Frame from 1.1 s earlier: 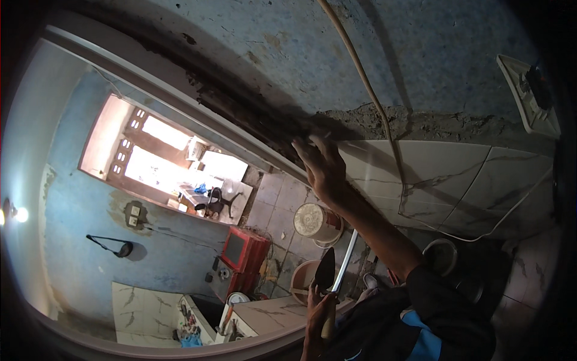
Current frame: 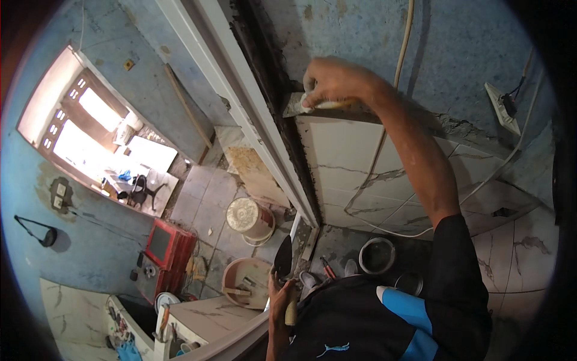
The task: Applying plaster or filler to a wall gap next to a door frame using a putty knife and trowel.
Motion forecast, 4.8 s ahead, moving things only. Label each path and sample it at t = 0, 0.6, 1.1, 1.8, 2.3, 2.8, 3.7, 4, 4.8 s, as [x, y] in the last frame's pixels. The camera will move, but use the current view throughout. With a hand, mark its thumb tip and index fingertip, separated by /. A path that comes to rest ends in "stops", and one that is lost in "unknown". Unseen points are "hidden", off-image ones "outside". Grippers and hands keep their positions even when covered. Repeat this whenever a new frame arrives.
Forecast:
putty knife with pale handle: [311, 105] outside [312, 7] [306, 87] [285, 10] [301, 94] [296, 106] [309, 129] [313, 157]
pointed trowel with wooden handle: [285, 273] [274, 264] [260, 258] [259, 265] [260, 267] [256, 276] [258, 285] [256, 284] [258, 292]
left hand: [294, 280]/[278, 264] [281, 271]/[271, 255] [268, 266]/[256, 250] [268, 273]/[256, 259] [267, 275]/[254, 261] [264, 283]/[249, 271] [267, 292]/[249, 280] [266, 291]/[250, 280] [268, 300]/[251, 288]
right hand: [308, 108]/[317, 97] outside [331, 26]/[325, 2] [327, 92]/[318, 78] [312, 26]/[300, 11] [328, 111]/[314, 93] [323, 125]/[311, 108] [330, 143]/[319, 127] [328, 171]/[321, 156]

